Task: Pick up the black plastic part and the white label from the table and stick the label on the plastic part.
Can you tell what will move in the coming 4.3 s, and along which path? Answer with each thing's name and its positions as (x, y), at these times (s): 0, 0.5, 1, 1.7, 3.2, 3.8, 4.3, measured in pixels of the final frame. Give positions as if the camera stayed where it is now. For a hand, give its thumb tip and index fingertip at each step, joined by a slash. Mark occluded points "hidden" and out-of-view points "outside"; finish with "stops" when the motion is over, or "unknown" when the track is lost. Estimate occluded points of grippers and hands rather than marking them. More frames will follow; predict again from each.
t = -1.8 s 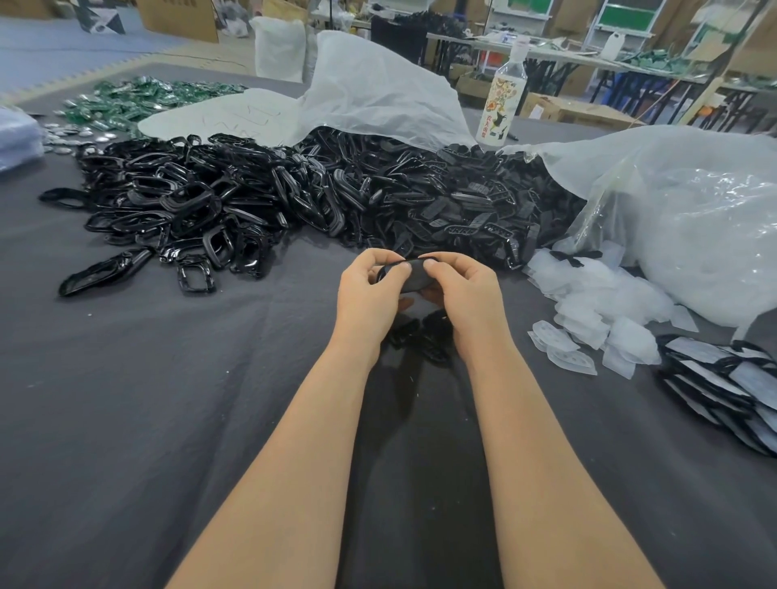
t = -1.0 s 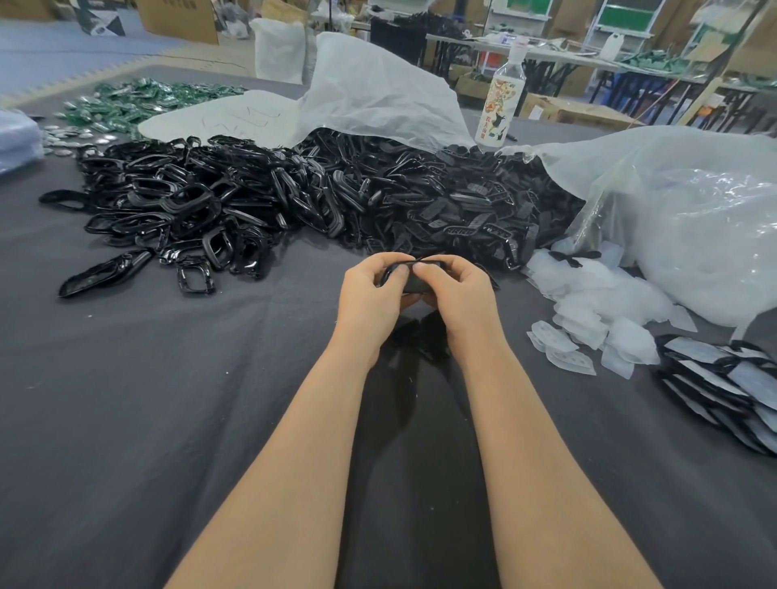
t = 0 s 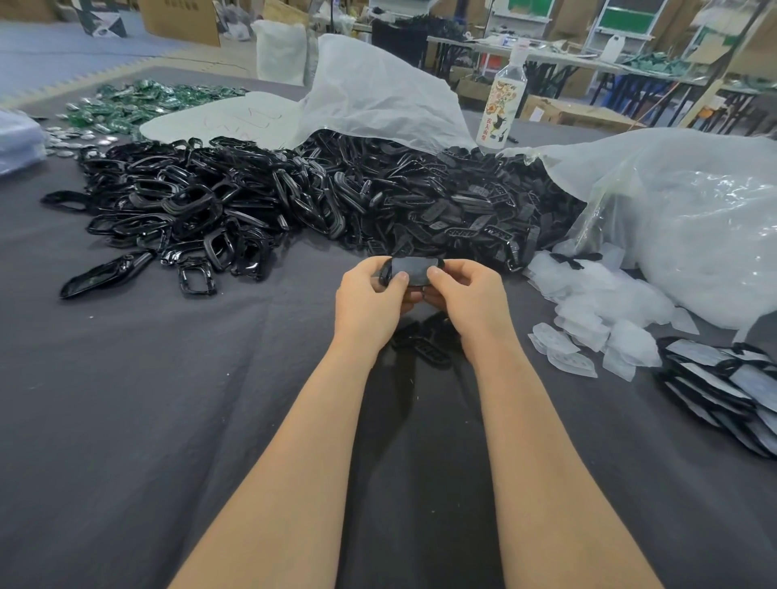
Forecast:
left hand: (400, 273)/(404, 260) (394, 273)/(397, 260) (397, 280)/(413, 266) (399, 269)/(404, 261) (397, 273)/(406, 269) (401, 282)/(404, 272) (392, 277)/(388, 266)

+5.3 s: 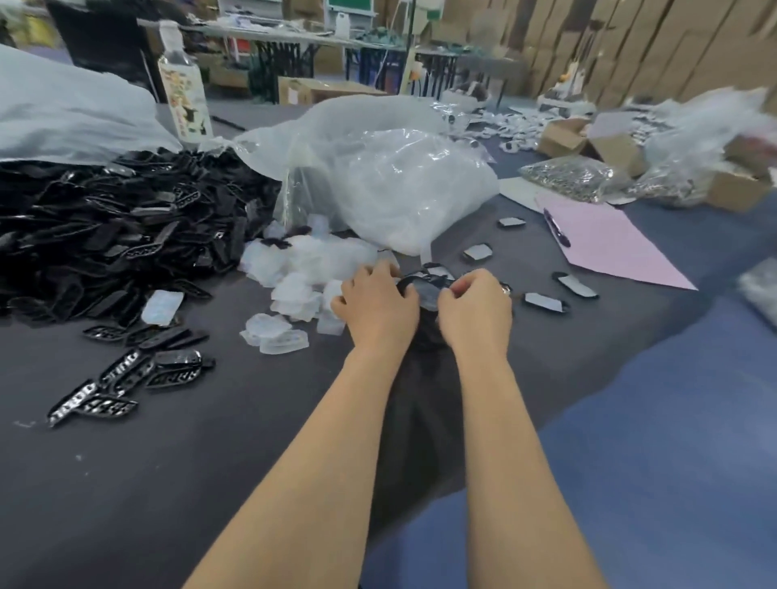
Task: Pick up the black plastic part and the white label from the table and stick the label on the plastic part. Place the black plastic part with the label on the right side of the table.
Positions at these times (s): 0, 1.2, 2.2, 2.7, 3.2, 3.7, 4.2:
glossy black plastic frame: hidden hidden outside (5, 325) outside (15, 308) outside
left hand: (404, 280)/(393, 271) outside outside outside outside outside/(8, 323) outside
right hand: (454, 287)/(454, 285) outside outside (65, 327)/(24, 309) (31, 326)/(30, 325) (23, 306)/(17, 271) (149, 300)/(182, 285)

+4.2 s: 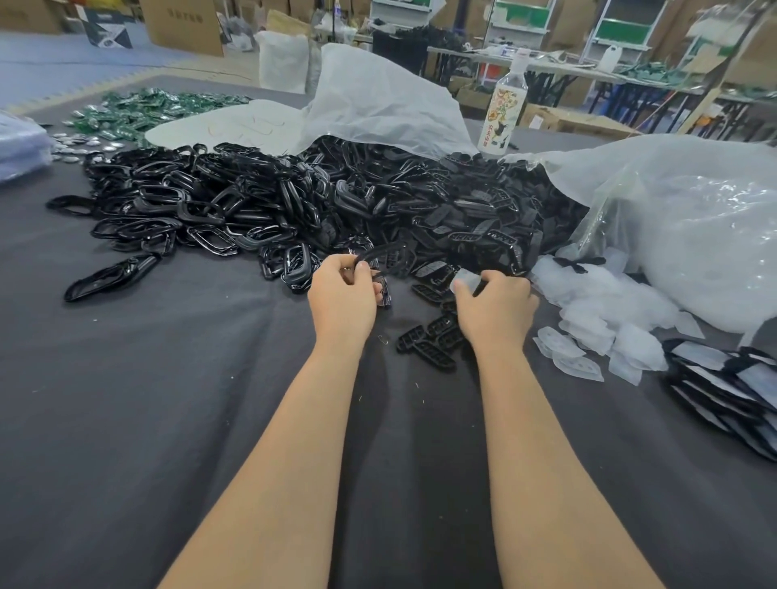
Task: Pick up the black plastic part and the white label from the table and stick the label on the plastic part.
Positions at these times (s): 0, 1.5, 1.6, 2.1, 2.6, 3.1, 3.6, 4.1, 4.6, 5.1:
glossy black plastic frame: (384, 259) (384, 262) (385, 261) (377, 271) (380, 270) (364, 278) (390, 258) (398, 258) stops
translucent white label: (465, 282) (433, 256) (433, 256) (426, 249) (404, 279) (386, 295) (386, 304) stops
small black plastic insert: hidden hidden hidden hidden hidden (431, 291) (448, 248) (422, 250) (415, 249) (419, 258)
left hand: (357, 261)/(363, 257) (367, 264)/(367, 254) (367, 266)/(367, 254) (393, 259)/(406, 260) (393, 261)/(400, 267) (368, 271)/(367, 273) (375, 256)/(363, 251) (369, 258)/(386, 242) (373, 259)/(387, 241) (373, 261)/(380, 240)
right hand: (466, 279)/(485, 274) (446, 258)/(444, 255) (446, 257)/(445, 254) (435, 260)/(439, 256) (420, 264)/(414, 259) (425, 289)/(439, 277) (458, 248)/(447, 252) (432, 256)/(436, 243) (424, 260)/(429, 246) (421, 257)/(426, 242)

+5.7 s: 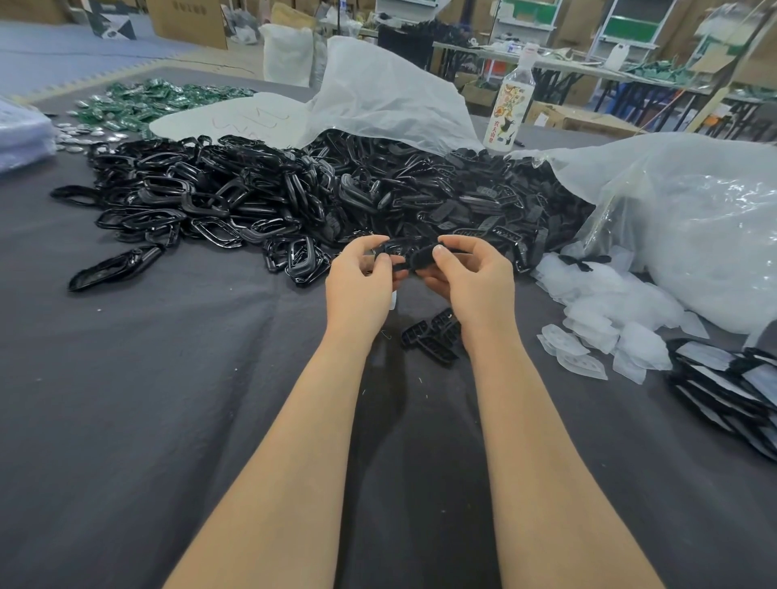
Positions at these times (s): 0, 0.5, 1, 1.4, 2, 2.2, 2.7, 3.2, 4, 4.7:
glossy black plastic frame: (406, 254) (409, 258) (408, 263) (383, 242) (368, 236) (387, 247) (393, 252) (404, 256) stops
translucent white label: (392, 300) (392, 300) (392, 300) (392, 300) (427, 262) (454, 251) (440, 250) (412, 252) stops
small black plastic insert: (422, 256) (412, 258) (411, 263) (388, 242) (371, 236) (390, 247) (398, 252) hidden hidden hidden
left hand: (380, 255)/(391, 237) (399, 260)/(405, 244) (398, 264)/(404, 247) (363, 245)/(361, 233) (348, 242)/(342, 231) (369, 248)/(367, 237) (375, 251)/(372, 238) (378, 249)/(392, 243) (392, 256)/(396, 238) (402, 252)/(398, 242)
right hand: (435, 247)/(438, 239) (428, 250)/(436, 249) (428, 255)/(425, 257) (415, 248)/(414, 248) (406, 269)/(422, 258) (436, 253)/(441, 242) (455, 244)/(453, 239) (432, 249)/(433, 249) (431, 247)/(434, 246) (426, 250)/(422, 252)

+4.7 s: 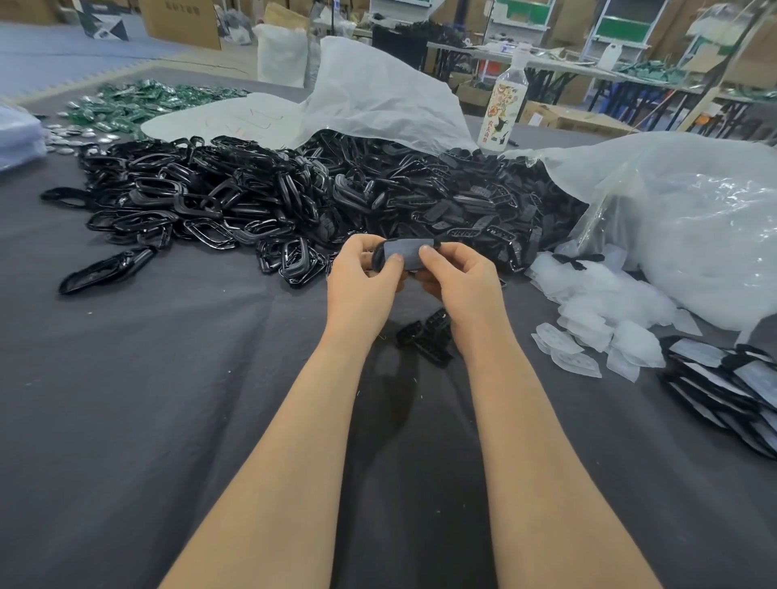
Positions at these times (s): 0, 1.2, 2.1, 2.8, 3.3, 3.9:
left hand: (396, 251)/(392, 242) (403, 254)/(402, 247) (404, 252)/(409, 251) (403, 251)/(408, 249) (403, 250)/(410, 248) (390, 255)/(403, 247)

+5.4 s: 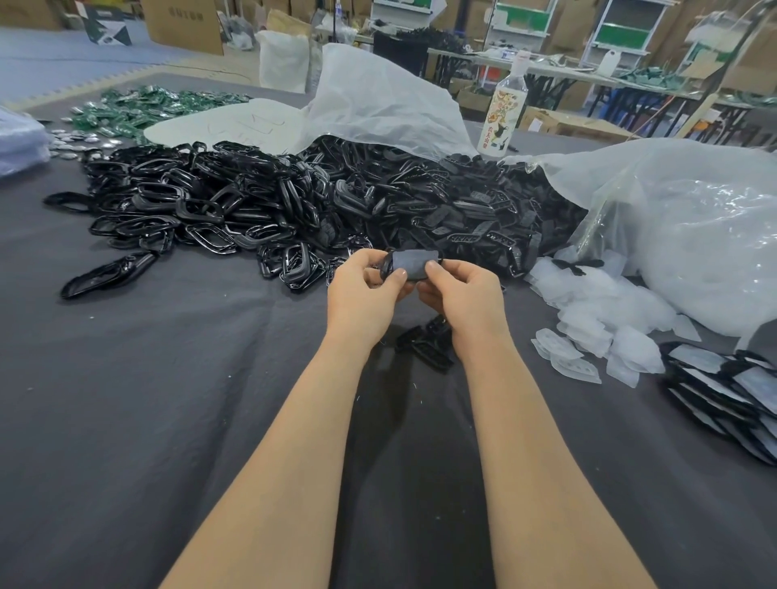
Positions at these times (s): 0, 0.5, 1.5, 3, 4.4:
translucent white label: (414, 264) (411, 263) (410, 270) stops
right hand: (428, 264)/(421, 263) (420, 273)/(418, 264) (429, 268)/(422, 263) (409, 259)/(405, 260) (418, 269)/(421, 262)

